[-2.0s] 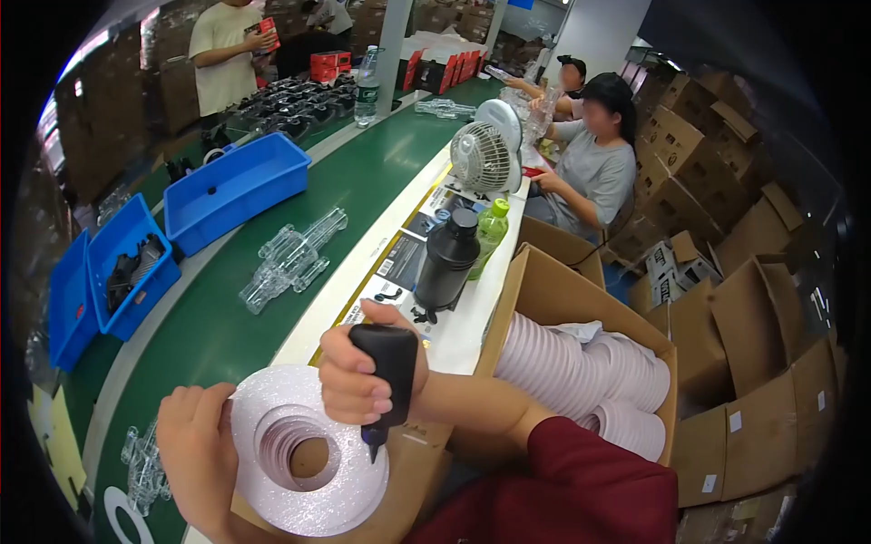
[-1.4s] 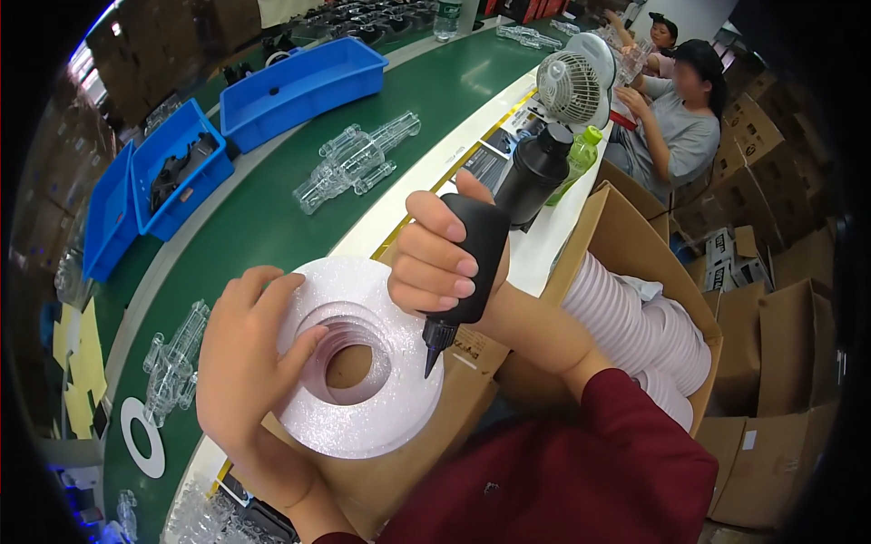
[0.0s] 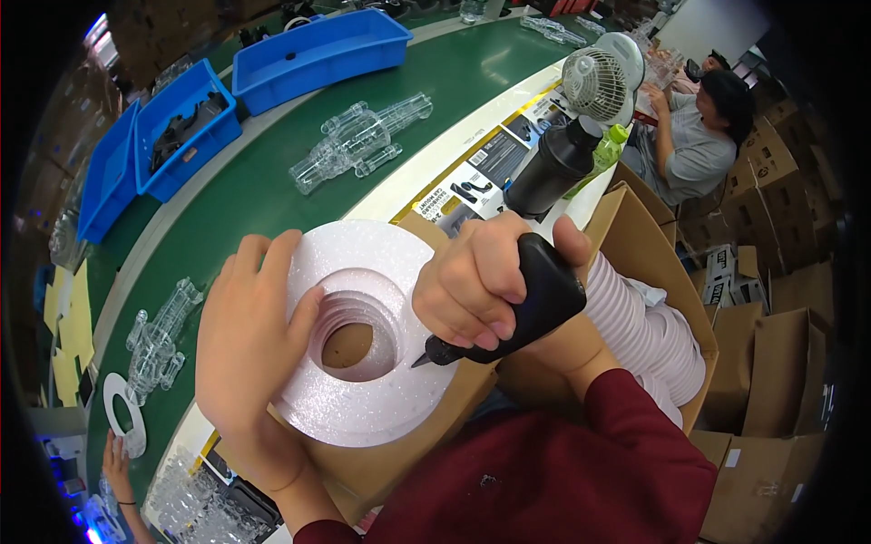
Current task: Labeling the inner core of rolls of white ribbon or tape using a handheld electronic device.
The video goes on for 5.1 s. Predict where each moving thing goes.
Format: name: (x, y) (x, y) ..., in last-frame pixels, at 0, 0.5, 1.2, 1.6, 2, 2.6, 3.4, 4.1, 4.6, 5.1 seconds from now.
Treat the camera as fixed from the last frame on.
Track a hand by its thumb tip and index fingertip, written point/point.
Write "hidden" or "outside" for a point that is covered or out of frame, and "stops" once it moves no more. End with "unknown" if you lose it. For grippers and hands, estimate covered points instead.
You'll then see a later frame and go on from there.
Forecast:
black glue bottle: (521, 302) (516, 297) (499, 296) (494, 308) (484, 321) (489, 309) (486, 318) (480, 313) (448, 349) (439, 353)
white glittery ring: (354, 320) (360, 315) (351, 320) (350, 326) (345, 330) (337, 325) (336, 327) (331, 330) (325, 330) (322, 334)
left hand: (311, 293)/(293, 241) (317, 292)/(300, 241) (314, 293)/(301, 242) (313, 300)/(301, 250) (307, 300)/(295, 252) (286, 294)/(276, 249) (278, 274)/(275, 251) (297, 290)/(283, 252) (293, 291)/(271, 259) (290, 296)/(270, 264)
right hand: (584, 209)/(528, 299) (570, 209)/(519, 290) (541, 205)/(508, 288) (551, 220)/(504, 306) (543, 238)/(494, 316) (536, 209)/(497, 299) (524, 231)/(491, 312) (508, 218)/(488, 307) (494, 285)/(459, 355) (481, 295)/(451, 358)

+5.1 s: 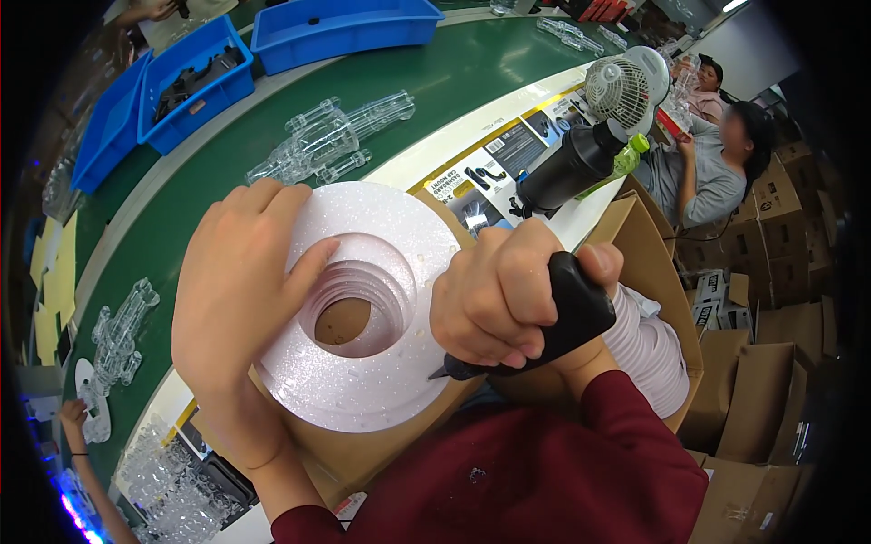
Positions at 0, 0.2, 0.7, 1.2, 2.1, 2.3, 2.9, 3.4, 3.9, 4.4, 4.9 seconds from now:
black glue bottle: (553, 317) (556, 313) (554, 280) (571, 248) (553, 251) (548, 280) (518, 293) (522, 291) (524, 265) (546, 235) (605, 221)
white glittery ring: (357, 294) (358, 293) (364, 291) (361, 285) (370, 274) (370, 280) (352, 285) (358, 286) (360, 281) (378, 278) (381, 264)
left hand: (322, 241)/(301, 198) (323, 240)/(304, 198) (332, 243)/(320, 198) (329, 258)/(333, 198) (328, 233)/(336, 179) (327, 238)/(334, 191) (313, 239)/(314, 192) (320, 237)/(320, 192) (313, 210)/(294, 204) (330, 231)/(328, 174) (327, 224)/(318, 149)
right hand: (623, 247)/(555, 326) (625, 241)/(560, 323) (584, 185)/(559, 271) (597, 142)/(590, 223) (603, 163)/(571, 229) (616, 206)/(563, 270) (592, 228)/(530, 290) (597, 228)/(537, 287) (583, 195)/(538, 259) (600, 150)/(568, 204) (659, 133)/(631, 189)

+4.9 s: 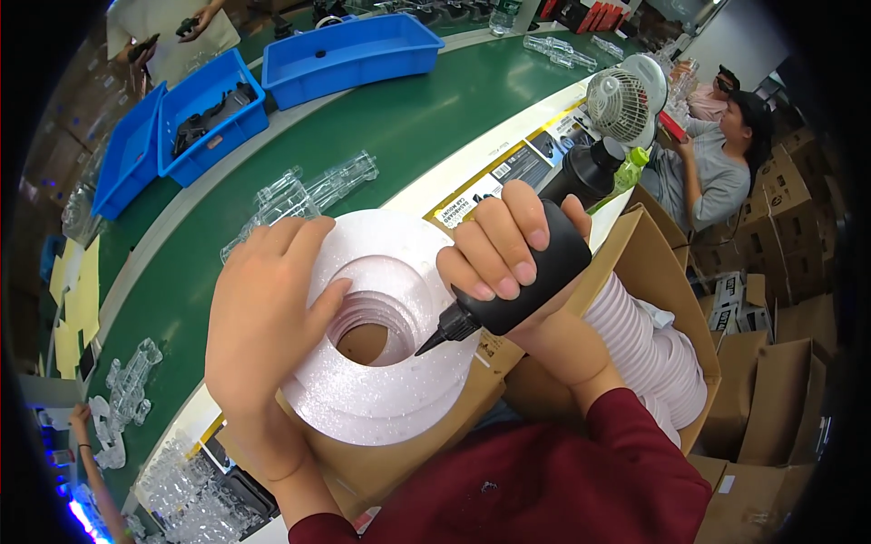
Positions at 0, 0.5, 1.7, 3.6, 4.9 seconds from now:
black glue bottle: (527, 273) (534, 284) hidden (512, 307) (526, 302)
white glittery ring: (374, 307) (371, 321) (357, 326) (358, 313) (357, 316)
left hand: (335, 280)/(324, 226) (319, 289)/(303, 244) (302, 300)/(281, 265) (300, 274)/(289, 243) (308, 282)/(306, 232)
right hand: (578, 193)/(549, 246) (600, 211)/(561, 263) unknown

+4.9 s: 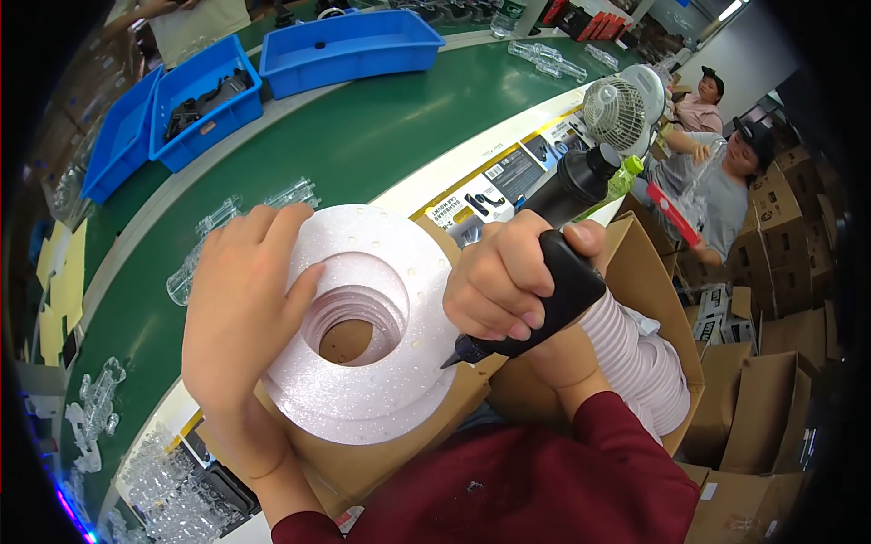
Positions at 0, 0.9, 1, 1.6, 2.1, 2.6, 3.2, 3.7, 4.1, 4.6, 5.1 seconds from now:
black glue bottle: (544, 298) (539, 315) (538, 316) (542, 291) (527, 308) (527, 309) (546, 304) (613, 277) (545, 448) (446, 336) (549, 245)
white glittery ring: (354, 307) (363, 298) (363, 298) (371, 299) (374, 296) (375, 296) (373, 291) (317, 298) (34, 305) (86, 338) (99, 330)
left hand: (302, 268)/(303, 214) (310, 271)/(296, 223) (307, 272)/(297, 221) (318, 272)/(307, 223) (322, 268)/(307, 225) (326, 266)/(309, 224) (324, 261)/(306, 214) (225, 259)/(194, 191) unknown
right hand: (596, 224)/(557, 294) (600, 249)/(550, 318) (595, 250)/(550, 319) (582, 214)/(555, 284) (592, 252)/(541, 308) (591, 259)/(538, 313) (611, 254)/(555, 310) (672, 158)/(656, 233) (724, 106)/(710, 316) (549, 110)/(520, 251) (598, 113)/(594, 183)

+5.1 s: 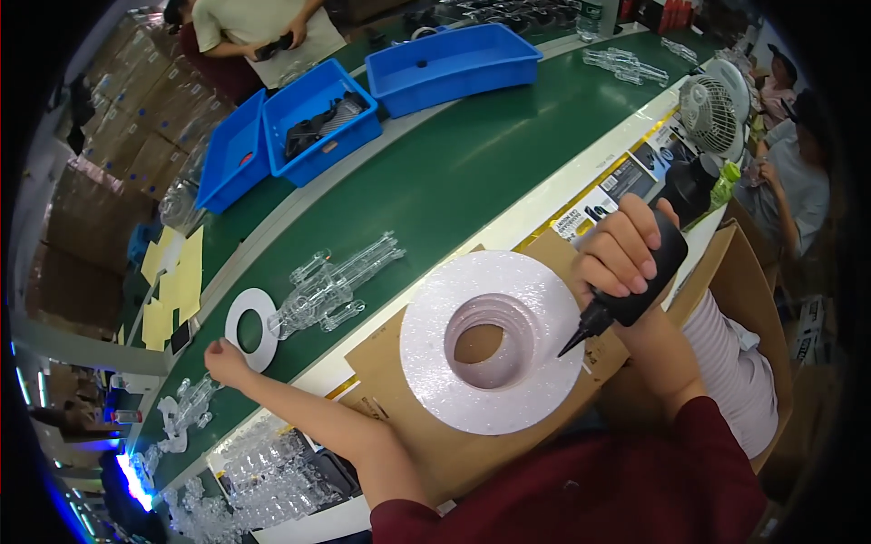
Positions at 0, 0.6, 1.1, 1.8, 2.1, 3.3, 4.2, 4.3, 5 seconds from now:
black glue bottle: (634, 277) (674, 290) (671, 292) (775, 295) (784, 316) (755, 296) (695, 314) (692, 316) (687, 311)
white glittery ring: (250, 330) (396, 449) stops
left hand: (219, 335)/(213, 345) (514, 280)/(509, 243) (545, 290)/(537, 246) (655, 320)/(669, 274) (673, 347)/(689, 304) (638, 331)/(650, 288) (544, 350)/(543, 310) (539, 347)/(538, 307) (538, 337)/(537, 299)
right hand: (661, 199)/(657, 244) (694, 232)/(679, 279) (689, 240)/(672, 285) (784, 230)/(779, 278) (797, 253)/(791, 300) (767, 241)/(763, 279) (718, 248)/(707, 295) (714, 251)/(703, 300) (708, 251)/(694, 299)

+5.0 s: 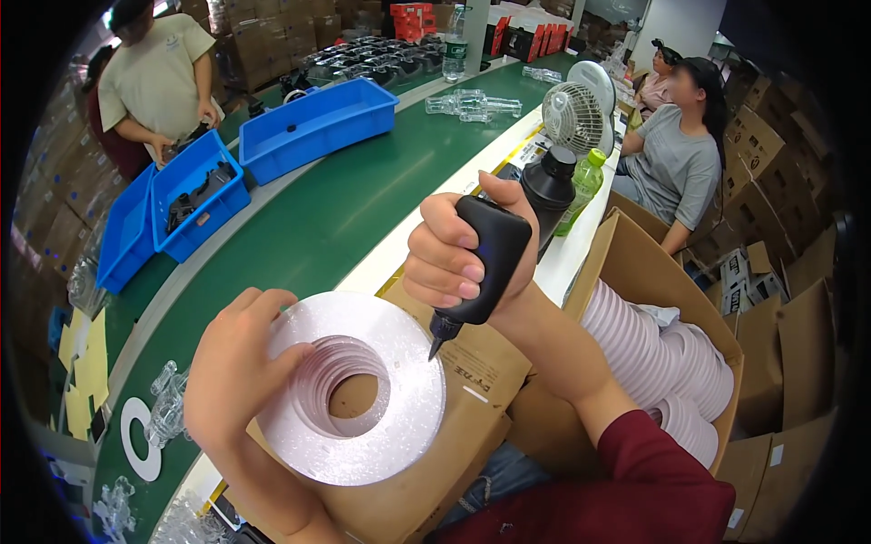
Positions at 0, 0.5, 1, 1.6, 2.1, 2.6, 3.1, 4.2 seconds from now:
black glue bottle: (482, 265) (484, 275) (493, 263) (499, 290) (495, 291) (513, 281) (516, 271) (501, 307)
right hand: (488, 168)/(485, 242) (492, 172)/(488, 252) (503, 161)/(497, 239) (497, 177)/(500, 267) (493, 175)/(495, 270) (510, 172)/(510, 262) (516, 160)/(518, 249) (526, 186)/(506, 285)

